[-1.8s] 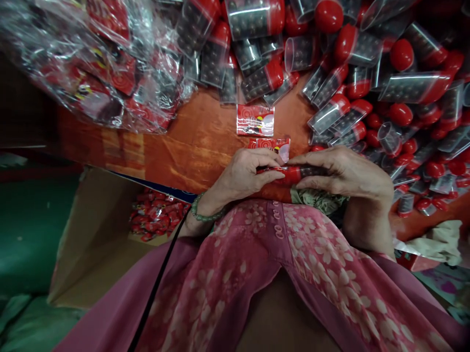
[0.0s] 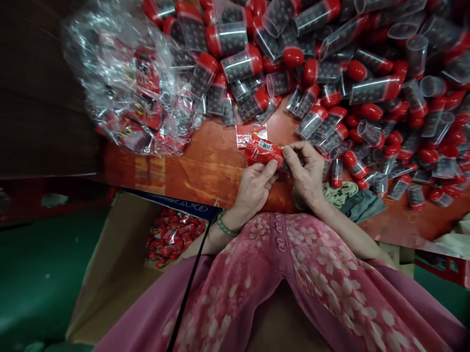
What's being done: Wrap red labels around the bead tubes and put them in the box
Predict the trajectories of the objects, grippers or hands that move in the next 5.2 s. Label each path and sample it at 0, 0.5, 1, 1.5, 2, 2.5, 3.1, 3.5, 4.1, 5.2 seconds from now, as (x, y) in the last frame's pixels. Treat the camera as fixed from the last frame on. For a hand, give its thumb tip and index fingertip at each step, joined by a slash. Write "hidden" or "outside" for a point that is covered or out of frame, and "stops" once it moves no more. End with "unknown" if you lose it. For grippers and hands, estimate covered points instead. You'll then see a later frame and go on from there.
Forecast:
red-capped bead tube: (283, 159) (277, 148) (277, 149) (277, 147) (279, 147) (279, 131) (280, 146) (198, 178) hidden hidden
red label sleeve: (263, 152) (256, 130) (250, 128) (253, 126) (254, 127) (270, 119) (280, 148) (203, 177) hidden hidden
red label sleeve: hidden hidden hidden hidden hidden hidden hidden hidden (261, 161) (267, 153)
left hand: (280, 162)/(279, 170) (266, 144)/(269, 153) (267, 135)/(269, 141) (277, 133)/(278, 133) (281, 131)/(280, 129) (288, 131)/(287, 134) (294, 150)/(304, 157) (212, 180)/(222, 176) (179, 199)/(174, 188) (266, 169)/(274, 157)
right hand: (285, 147)/(286, 156) (287, 127)/(276, 138) (274, 161)/(275, 143) (277, 159)/(276, 141) (278, 158)/(284, 146) (278, 150)/(292, 134) (278, 168)/(290, 167) (263, 190)/(266, 182) (270, 162)/(269, 150) (273, 164)/(267, 162)

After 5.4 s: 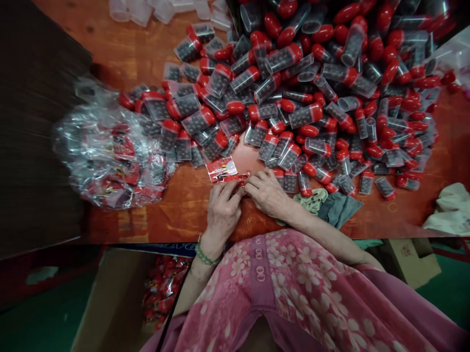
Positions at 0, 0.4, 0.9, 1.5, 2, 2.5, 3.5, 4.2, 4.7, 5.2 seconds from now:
red-capped bead tube: hidden hidden hidden (263, 172) (258, 192) (260, 196) (244, 180) (227, 180) stops
red label sleeve: (238, 178) (238, 180) (235, 180) (235, 190) (235, 201) (239, 204) (216, 184) (198, 176) (198, 170) (201, 167)
left hand: (238, 193)/(246, 188) (243, 191)/(245, 191) (241, 185)/(240, 189) (243, 194)/(239, 192) (244, 199)/(243, 198) (249, 204)/(251, 199) (226, 190)/(232, 181) (211, 175)/(227, 166) (209, 175)/(237, 173) (213, 175)/(230, 170)
right hand: (248, 190)/(244, 189) (262, 163)/(255, 154) (263, 150)/(261, 148) (270, 181)/(264, 163) (266, 194)/(250, 193) (261, 196)/(248, 195) (245, 180)/(249, 170) (225, 187)/(235, 179) (226, 191)/(230, 179) (227, 191)/(231, 181)

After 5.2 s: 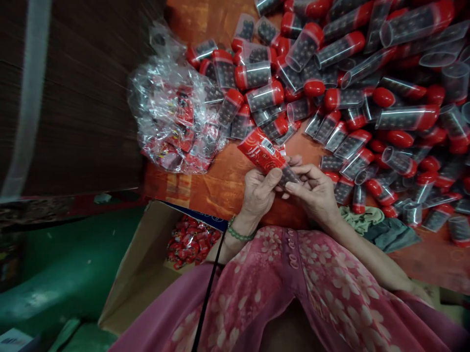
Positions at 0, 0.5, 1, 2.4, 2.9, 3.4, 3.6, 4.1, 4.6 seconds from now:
red-capped bead tube: (285, 174) (287, 169) (284, 169) (284, 175) (282, 197) (272, 203) (272, 208) (270, 225) (279, 236)
red label sleeve: (261, 153) (262, 147) (261, 149) (258, 155) (253, 182) (244, 193) (244, 200) (245, 223) (259, 238)
left hand: (279, 168)/(289, 164) (278, 155)/(281, 152) (276, 157)/(278, 155) (276, 167)/(283, 163) (271, 200)/(277, 181) (258, 205)/(269, 192) (257, 215)/(269, 195) (254, 256)/(274, 221) (270, 263)/(291, 227)
right hand: (283, 187)/(287, 176) (284, 179)/(289, 169) (284, 177)/(287, 169) (281, 185)/(286, 176) (286, 209)/(285, 198) (274, 216)/(277, 196) (272, 217)/(274, 206) (270, 241)/(271, 217) (281, 256)/(287, 230)

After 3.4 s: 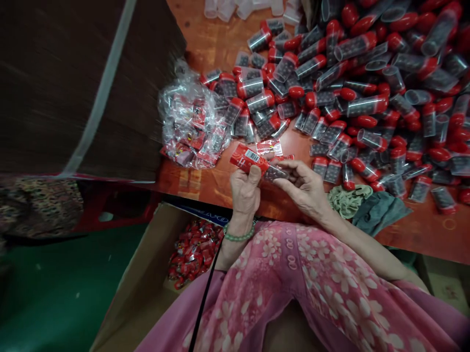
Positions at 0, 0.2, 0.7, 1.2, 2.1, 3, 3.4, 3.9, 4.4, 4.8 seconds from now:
red-capped bead tube: (272, 172) (272, 175) (271, 184) (279, 193) (293, 179) hidden hidden hidden hidden hidden
red label sleeve: (249, 160) (249, 165) (251, 174) (263, 185) (294, 180) hidden hidden hidden hidden hidden
red-capped bead tube: hidden hidden hidden hidden hidden hidden hidden (340, 145) (340, 145) (369, 151)
left hand: (260, 163)/(269, 163) (260, 170)/(269, 164) (260, 191)/(274, 180) (272, 195)/(288, 182) (313, 192)/(317, 189) (183, 237)/(171, 235) (276, 177)/(286, 166) (280, 176)/(287, 169) (288, 174)/(285, 178) (287, 171)/(284, 178)
right hand: (274, 181)/(275, 166) (273, 185)/(273, 171) (273, 200)/(271, 176) (283, 210)/(286, 189) (298, 206)/(316, 192) (286, 173)/(278, 168) (285, 176)/(276, 173) (288, 178)/(283, 181) (335, 163)/(344, 146) (369, 157)/(367, 147)

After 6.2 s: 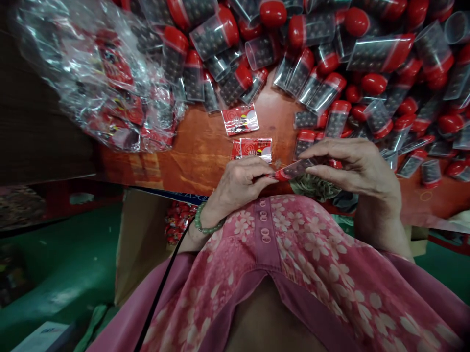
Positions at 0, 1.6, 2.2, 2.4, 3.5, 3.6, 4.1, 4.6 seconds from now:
red-capped bead tube: (301, 168) (269, 145) (241, 145) (236, 142) (185, 181) (155, 198) hidden hidden
red label sleeve: (267, 177) hidden (208, 135) (220, 134) (201, 175) (172, 192) hidden hidden
right hand: (306, 170)/(294, 162) (280, 151)/(282, 140) (249, 160)/(258, 148) (246, 156)/(257, 146) (229, 196)/(240, 178) (233, 190)/(239, 178) (256, 164)/(251, 137) (269, 160)/(261, 157)

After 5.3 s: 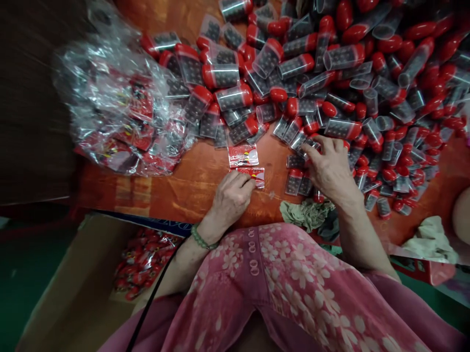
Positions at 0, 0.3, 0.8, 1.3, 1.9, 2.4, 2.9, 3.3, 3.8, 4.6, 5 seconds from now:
red-capped bead tube: hidden (303, 156) (302, 170) (279, 189) (266, 195) (267, 195) (263, 195) (260, 196) (257, 194) (249, 178) (248, 176)
red label sleeve: (251, 176) (250, 176) (251, 181) (249, 192) (249, 203) (252, 204) (245, 202) (248, 203) (246, 199) (222, 168) (217, 168)
left hand: (254, 184)/(255, 188) (254, 186)/(257, 184) (257, 188)/(253, 189) (256, 194)/(254, 195) (264, 212)/(261, 199) (265, 204)/(264, 206) (259, 209)/(255, 199) (257, 204)/(255, 210) (257, 201)/(255, 198) (237, 175)/(235, 162) (234, 171)/(237, 162)
right hand: (311, 161)/(300, 146) (310, 151)/(306, 146) (304, 175)/(310, 163) (283, 193)/(281, 184) (271, 196)/(266, 192) (266, 200)/(261, 194) unknown

